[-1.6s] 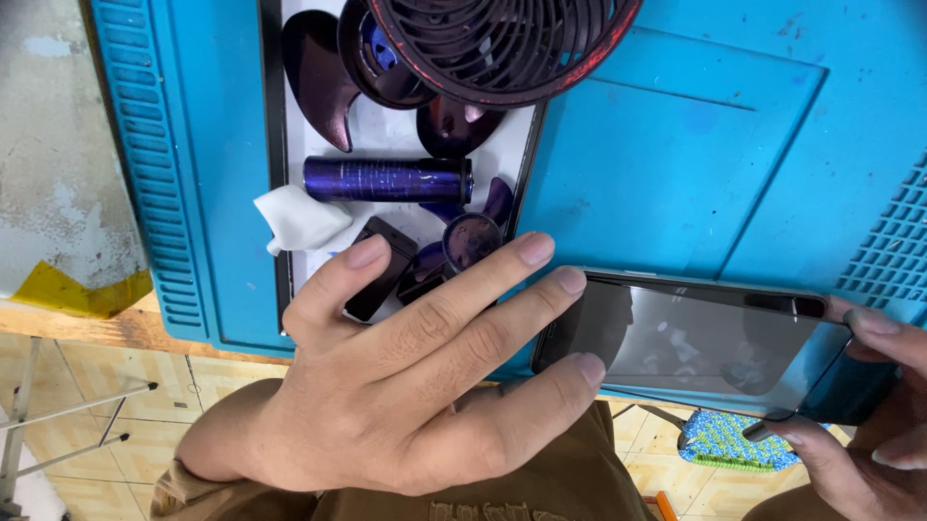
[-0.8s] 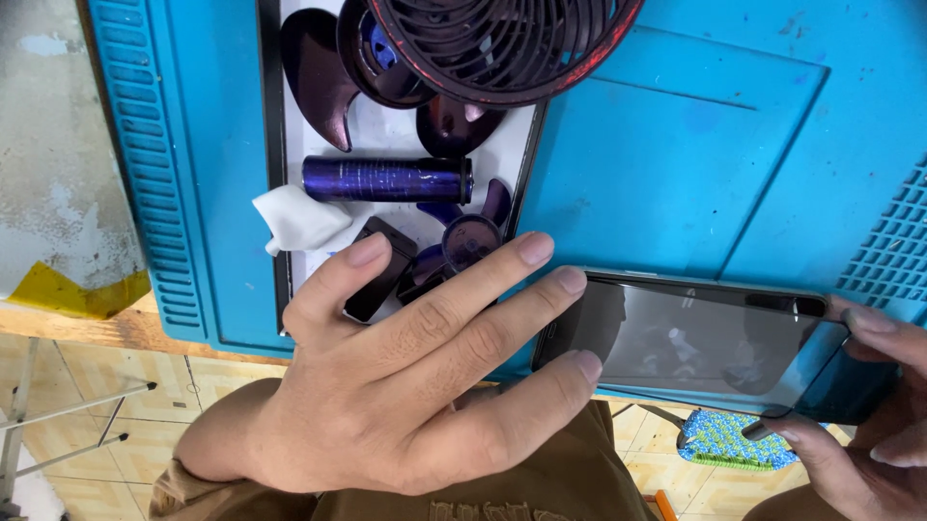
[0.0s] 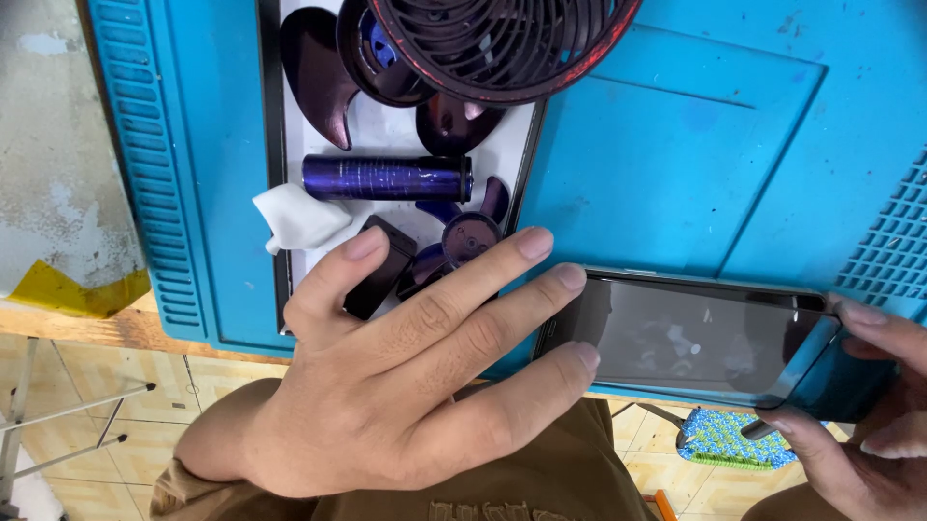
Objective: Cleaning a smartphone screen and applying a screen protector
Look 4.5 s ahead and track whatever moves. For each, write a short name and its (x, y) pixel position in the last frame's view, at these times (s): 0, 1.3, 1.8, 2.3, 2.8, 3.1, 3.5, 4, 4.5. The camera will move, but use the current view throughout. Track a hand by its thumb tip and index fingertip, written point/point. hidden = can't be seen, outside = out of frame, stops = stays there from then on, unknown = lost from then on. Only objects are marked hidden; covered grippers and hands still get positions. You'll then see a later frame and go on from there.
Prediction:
glass screen protector: (692, 343) (692, 343) (691, 342) (690, 342) (671, 342) (662, 337) stops
left hand: (571, 355)/(576, 362) (570, 352)/(573, 364) (572, 348)/(569, 365) (556, 350)/(571, 355) (534, 354)/(544, 295) (566, 360)/(573, 304) (566, 371)/(573, 309) stops
right hand: (777, 403)/(862, 441) (778, 405)/(858, 442) (776, 403)/(850, 452) (774, 404)/(855, 452) (760, 425)/(877, 454) (753, 423)/(852, 470) (761, 417)/(845, 468) stops

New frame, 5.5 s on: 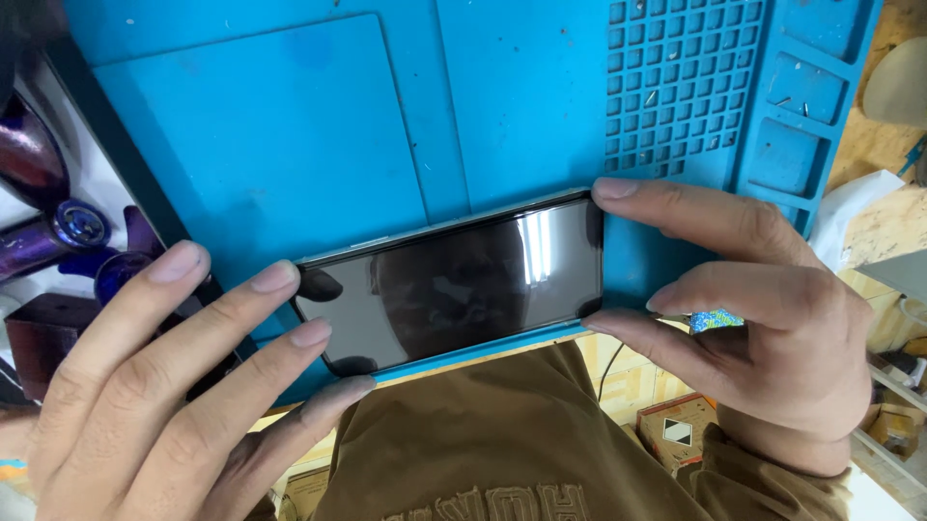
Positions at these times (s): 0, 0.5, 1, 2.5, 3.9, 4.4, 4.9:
left hand: (365, 380)/(309, 316) (361, 384)/(307, 313) (356, 395)/(301, 319) (286, 409)/(302, 335) (273, 346)/(307, 342) (272, 342)/(310, 343) (275, 355)/(325, 366)
right hand: (594, 328)/(663, 338) (594, 327)/(663, 335) (613, 345)/(658, 321) (634, 356)/(686, 314) (734, 484)/(693, 392) (700, 475)/(657, 389) (698, 457)/(654, 374)

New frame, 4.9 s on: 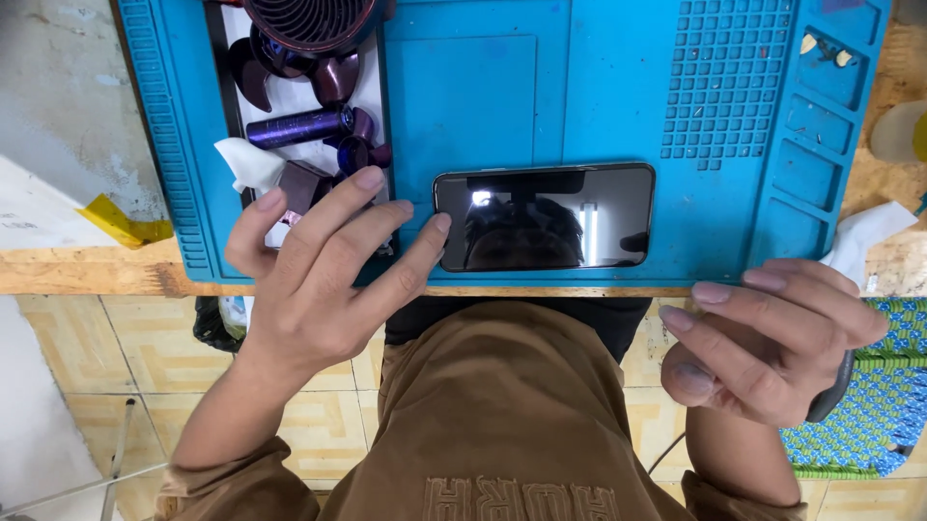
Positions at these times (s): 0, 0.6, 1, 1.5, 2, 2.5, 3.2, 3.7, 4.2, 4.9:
left hand: (421, 211)/(443, 233) (450, 240)/(472, 251) (471, 232)/(486, 249) (484, 227)/(496, 246) (492, 232)/(514, 242) (514, 232)/(536, 240) (535, 237)/(547, 238) (541, 238)/(556, 240) (550, 237)/(564, 237) (568, 232)/(576, 236)

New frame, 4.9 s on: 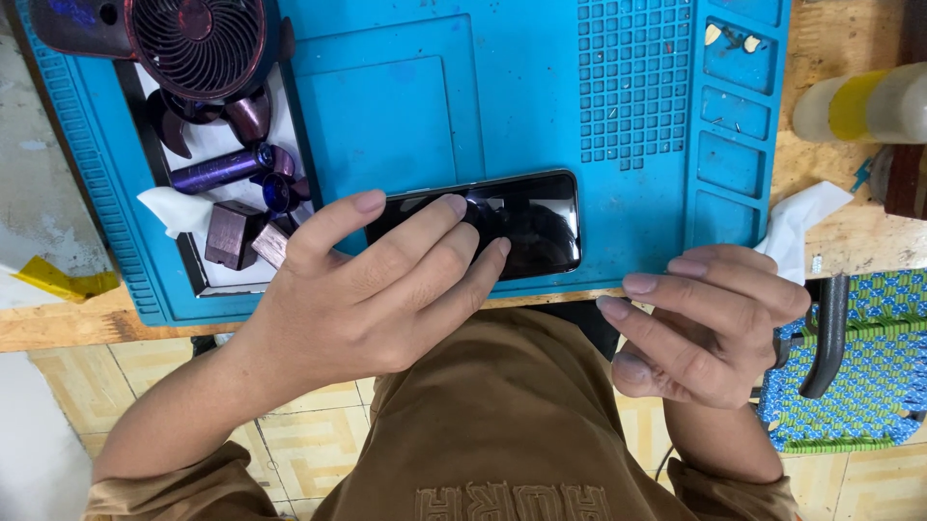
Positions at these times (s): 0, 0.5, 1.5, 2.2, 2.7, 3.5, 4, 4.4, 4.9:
left hand: (481, 247)/(494, 249) (493, 244)/(509, 246) (525, 241)/(539, 237) (574, 223)/(578, 229) (478, 242)/(499, 263) (463, 304)/(395, 199) (459, 299)/(352, 241) (457, 300)/(355, 236) (457, 302)/(360, 239)
right hand: (627, 382)/(607, 310) (727, 421)/(657, 327) (766, 414)/(679, 330) (779, 407)/(685, 329) (775, 402)/(688, 327) (605, 344)/(583, 296) (568, 260)/(567, 228) (569, 243)/(568, 210) (571, 242)/(574, 209)

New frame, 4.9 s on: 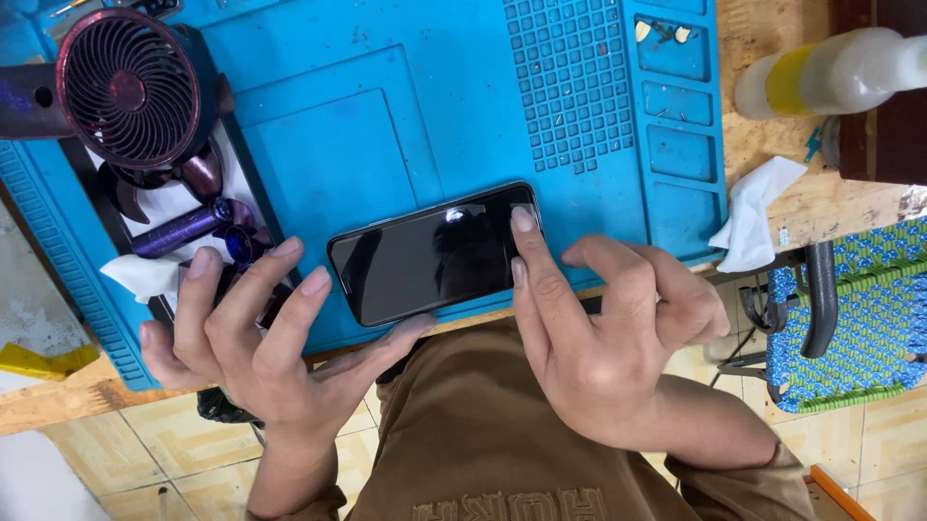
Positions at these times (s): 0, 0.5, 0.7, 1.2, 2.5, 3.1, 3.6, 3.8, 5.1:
white cleaning wipe: (753, 213) (753, 213) (753, 213) (715, 220) (531, 219) (509, 180) (428, 218) (374, 237) (505, 226)
left hand: (429, 323)/(320, 276) (423, 319)/(310, 264) (419, 316)/(301, 270) (412, 314)/(300, 267) (411, 311)/(314, 258) (408, 321)/(331, 259) (400, 320)/(324, 261) (387, 325)/(305, 266) (386, 324)/(304, 270)
right hand: (529, 249)/(526, 218) (541, 267)/(539, 239) (603, 263)/(608, 227) (709, 237)/(710, 252) (550, 269)/(521, 236) (544, 218)/(514, 189) (471, 252)/(438, 229) (429, 261)/(392, 246) (526, 218)/(526, 201)

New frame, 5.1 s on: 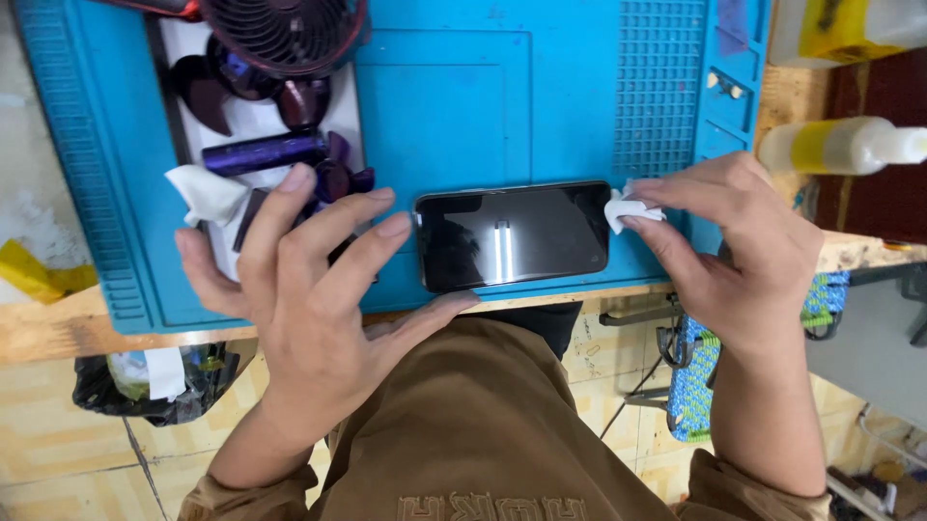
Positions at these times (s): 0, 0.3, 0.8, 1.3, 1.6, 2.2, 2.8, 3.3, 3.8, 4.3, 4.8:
white cleaning wipe: (629, 211) (553, 218) (418, 298) (485, 329) (664, 409) (568, 365) (646, 222) (626, 194) (614, 214) (587, 196) (527, 180)
left hand: (475, 290)/(402, 224) (457, 296)/(399, 235) (450, 320)/(416, 235) (476, 313)/(422, 240) (466, 306)/(524, 183) (550, 331)/(497, 201) (509, 389)/(421, 282) (467, 281)/(461, 169) (444, 197)/(439, 153) (473, 262)/(442, 152) (464, 265)/(430, 153)
right hand: (626, 212)/(636, 197) (538, 194)/(549, 197) (405, 245)/(444, 264) (500, 331)/(519, 331) (687, 391)/(701, 390) (567, 349)/(535, 345) (589, 239)/(560, 237) (635, 202)/(624, 157) (603, 242)/(598, 217) (605, 220)/(571, 191) (545, 217)/(507, 180)

